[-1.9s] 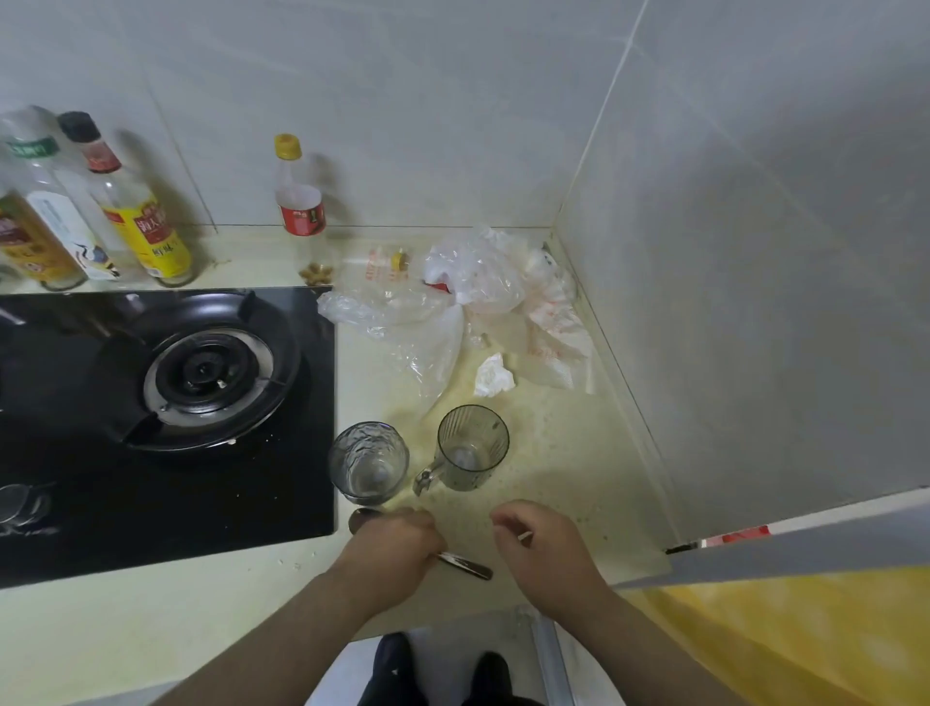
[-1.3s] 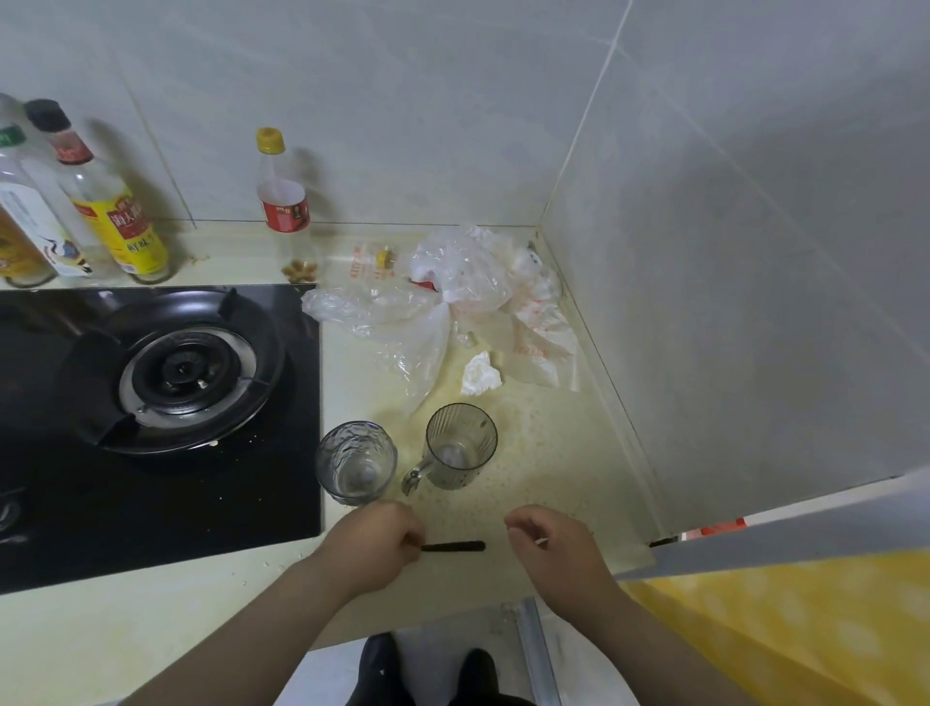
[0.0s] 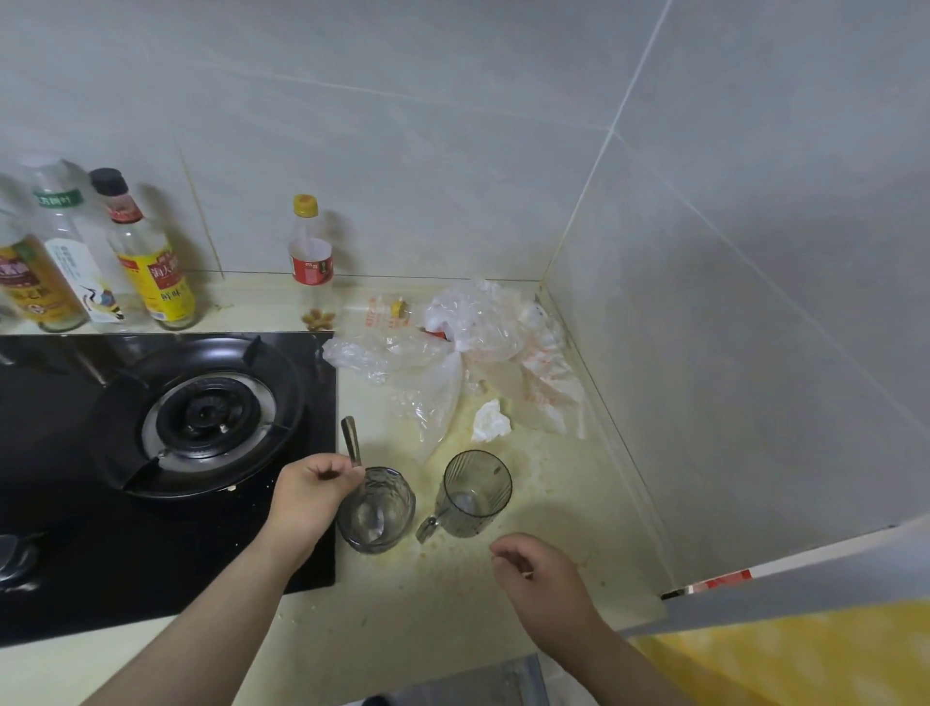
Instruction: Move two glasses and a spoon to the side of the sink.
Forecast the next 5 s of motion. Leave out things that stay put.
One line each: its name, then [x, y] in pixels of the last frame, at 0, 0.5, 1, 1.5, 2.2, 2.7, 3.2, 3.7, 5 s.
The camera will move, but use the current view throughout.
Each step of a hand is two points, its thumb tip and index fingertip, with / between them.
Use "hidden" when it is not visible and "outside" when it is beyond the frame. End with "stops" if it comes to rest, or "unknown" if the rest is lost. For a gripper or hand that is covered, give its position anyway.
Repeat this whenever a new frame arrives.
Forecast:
metal spoon: [357, 469] [358, 473] [365, 475] [369, 477] outside hidden hidden hidden hidden
textured glass tumbler: [376, 509] [379, 509] [384, 504] [385, 507] outside hidden hidden hidden hidden
ribbed gray glass mug: [472, 493] [472, 492] [470, 489] [472, 477] [288, 573] outside hidden hidden hidden
left hand: [360, 473]/[360, 486] [364, 501]/[352, 472] [413, 548]/[369, 463] [421, 541]/[372, 480] outside unknown
right hand: [495, 560]/[485, 558] [488, 515]/[491, 487] [466, 521]/[483, 444] [476, 516]/[477, 443] [296, 656]/[265, 513] outside unknown

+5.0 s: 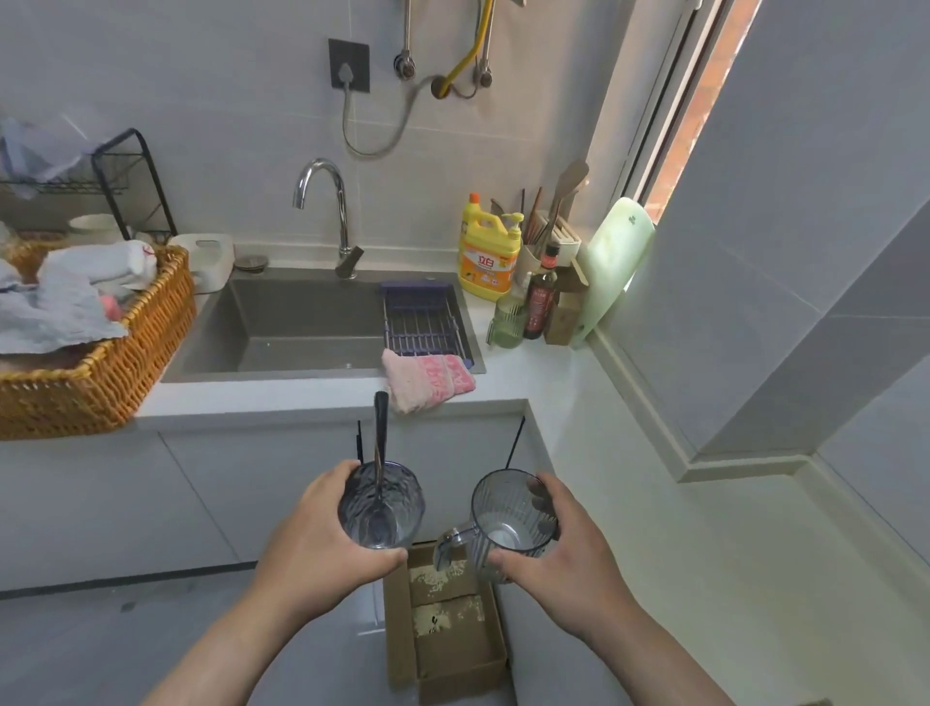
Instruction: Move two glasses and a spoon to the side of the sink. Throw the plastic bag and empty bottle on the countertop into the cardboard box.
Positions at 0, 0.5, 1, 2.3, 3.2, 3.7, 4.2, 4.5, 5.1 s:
metal spoon: [379, 466] [416, 411] [482, 347] [605, 338] [615, 344] stops
textured glass tumbler: [382, 505] [412, 446] [473, 378] [594, 357] [604, 365] stops
ribbed gray glass mug: [510, 520] [521, 486] [563, 413] [625, 397] stops
left hand: [406, 555]/[370, 462] [428, 479]/[406, 403] [492, 396]/[475, 339] [593, 363]/[599, 342] [601, 369]/[610, 347] [605, 342]/[611, 332] [622, 344]/[632, 334] [602, 357]/[618, 347] [588, 415]/[613, 397]
right hand: [489, 555]/[531, 465] [494, 499]/[545, 437] [548, 408]/[590, 371] [604, 372]/[639, 370] [630, 382]/[653, 372] [680, 389]/[687, 379] [703, 412]/[711, 396] [695, 428]/[707, 414] [663, 546]/[690, 527]

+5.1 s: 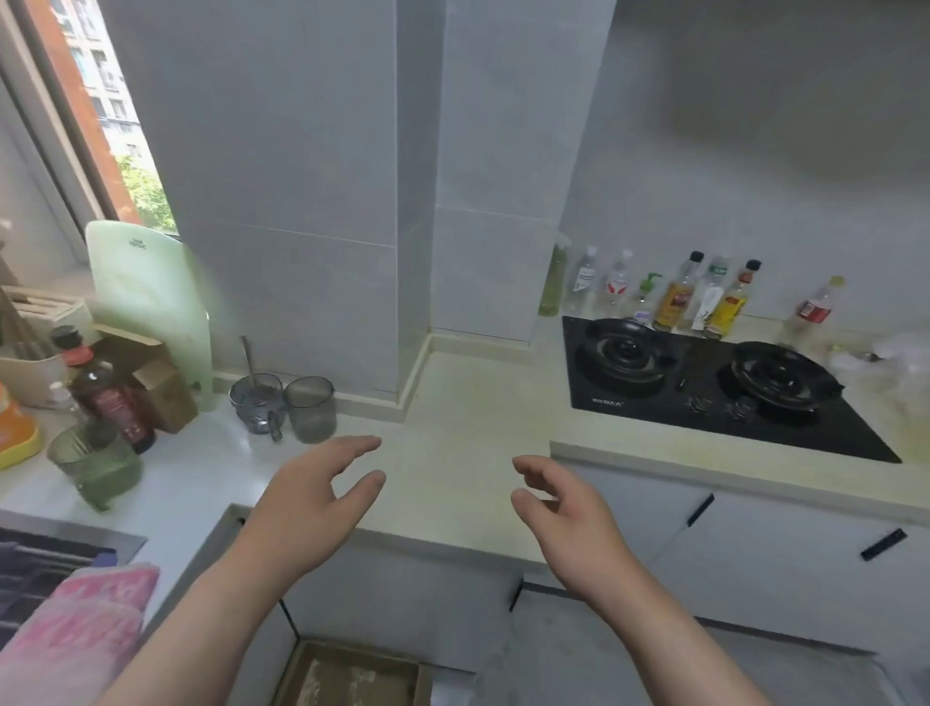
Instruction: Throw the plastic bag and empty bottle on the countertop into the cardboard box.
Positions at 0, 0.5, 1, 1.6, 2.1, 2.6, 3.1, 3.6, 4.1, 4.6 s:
left hand: [378, 471]/[384, 436] [665, 525]/[687, 491] outside outside outside outside outside outside outside outside
right hand: [514, 489]/[509, 458] [822, 603]/[811, 559] outside outside outside outside outside outside outside outside

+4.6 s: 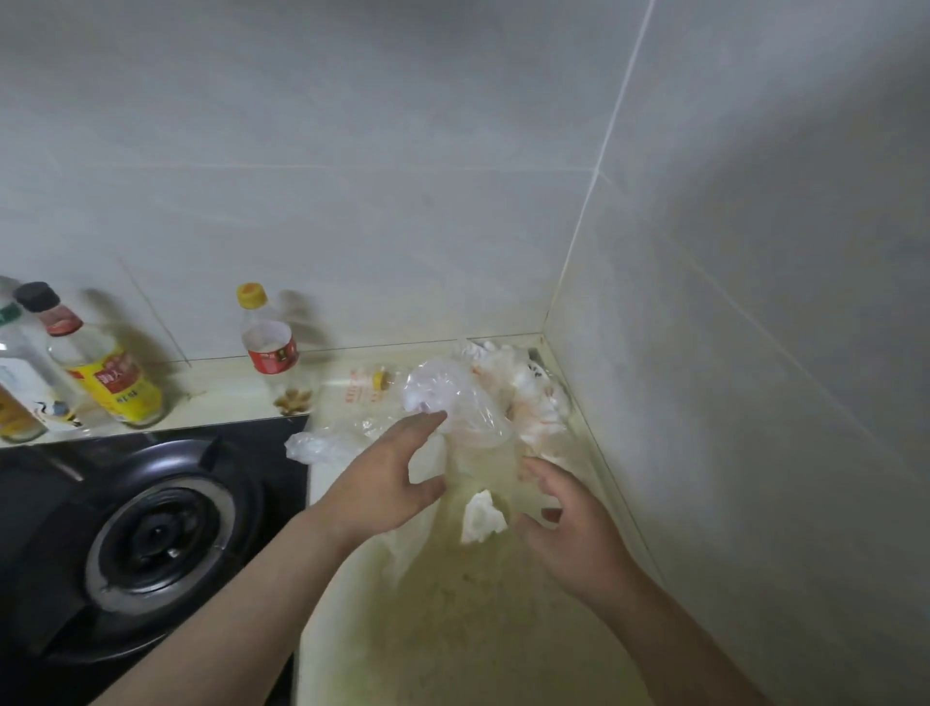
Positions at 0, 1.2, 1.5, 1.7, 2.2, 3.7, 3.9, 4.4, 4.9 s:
crumpled translucent white plastic bag: [453, 403] [458, 407] [456, 410] [454, 409] [446, 398] [82, 663] outside hidden hidden
crumpled white tissue: [481, 518] [484, 502] [491, 494] [496, 489] [498, 482] [293, 611] outside hidden hidden
flat thin plastic bag with red print: [545, 463] [541, 450] [541, 460] [544, 457] [540, 458] [285, 490] [94, 633] hidden hidden
left hand: [446, 477]/[445, 408] [455, 426]/[450, 379] [447, 425]/[450, 383] [448, 426]/[448, 385] [433, 419]/[446, 391] [128, 682]/[86, 641] outside unknown
right hand: [513, 514]/[516, 457] [481, 496]/[509, 438] [501, 488]/[497, 495] [492, 477]/[495, 469] [501, 484]/[492, 469] [302, 613]/[271, 612] outside unknown

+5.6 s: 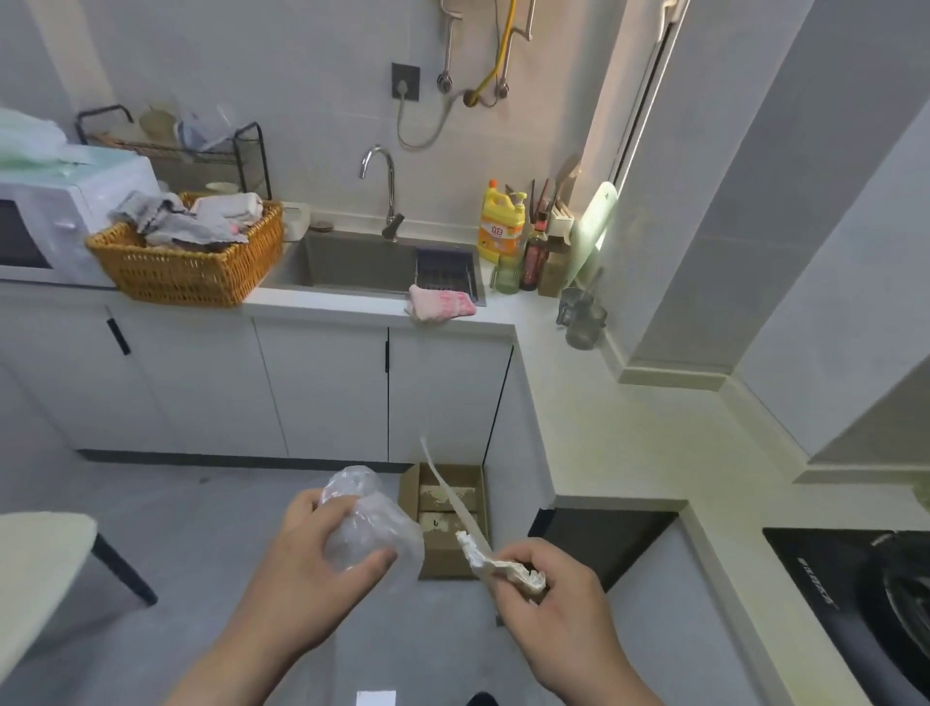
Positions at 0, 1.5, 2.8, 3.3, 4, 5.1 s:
crumpled translucent white plastic bag: [371, 527] [438, 511] [457, 523] [457, 523] [457, 523] hidden
crumpled white tissue: [500, 566] [460, 477] [433, 502] [433, 502] hidden hidden
flat thin plastic bag with red print: [453, 499] [478, 466] [468, 442] hidden hidden hidden
left hand: [392, 558]/[376, 526] [431, 459]/[428, 450] [430, 421]/[431, 416] [437, 343]/[444, 341] [591, 437]/[620, 419] unknown
right hand: [482, 582]/[484, 571] [460, 481]/[456, 478] [457, 430]/[465, 431] [453, 367]/[459, 365] [662, 560]/[690, 538] unknown

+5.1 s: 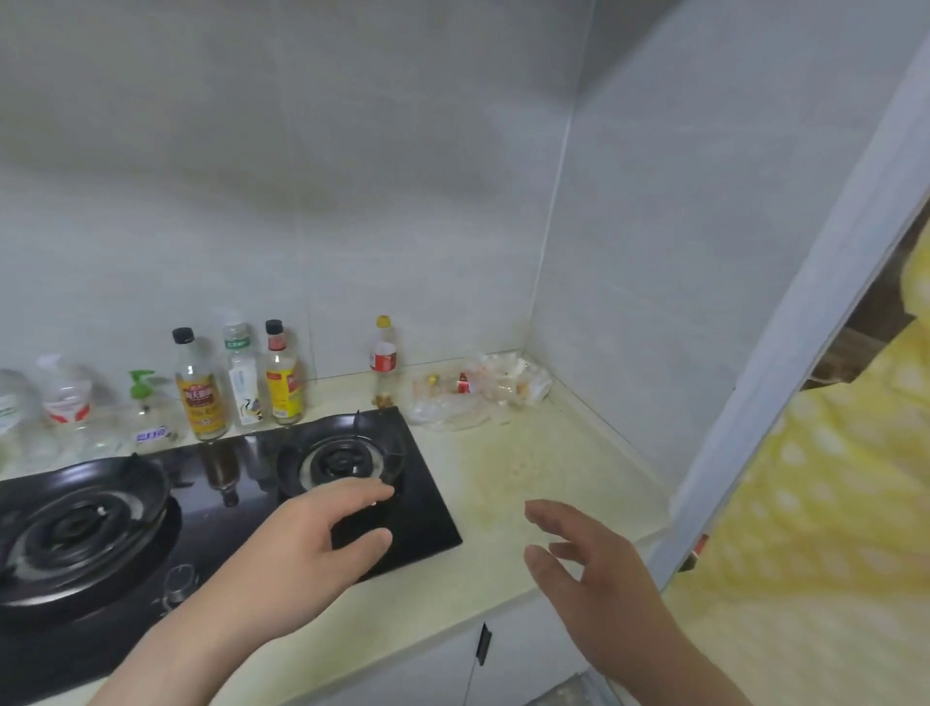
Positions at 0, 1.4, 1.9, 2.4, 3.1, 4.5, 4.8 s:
empty bottle with red label and yellow cap, in printed plastic: [465, 383] [465, 383] [465, 383] [465, 383] [465, 381] [469, 362] [478, 358]
left hand: [392, 530]/[401, 488] [575, 409]/[576, 385] [530, 391]/[527, 370] [479, 393]/[474, 379] [466, 410]/[458, 391] [448, 417]/[458, 400] [451, 412]/[462, 392]
right hand: [525, 542]/[521, 500] [628, 415]/[618, 393] [575, 385]/[567, 364] [511, 371]/[507, 351] [480, 395]/[473, 368] [489, 377]/[486, 364] [498, 374]/[493, 355]

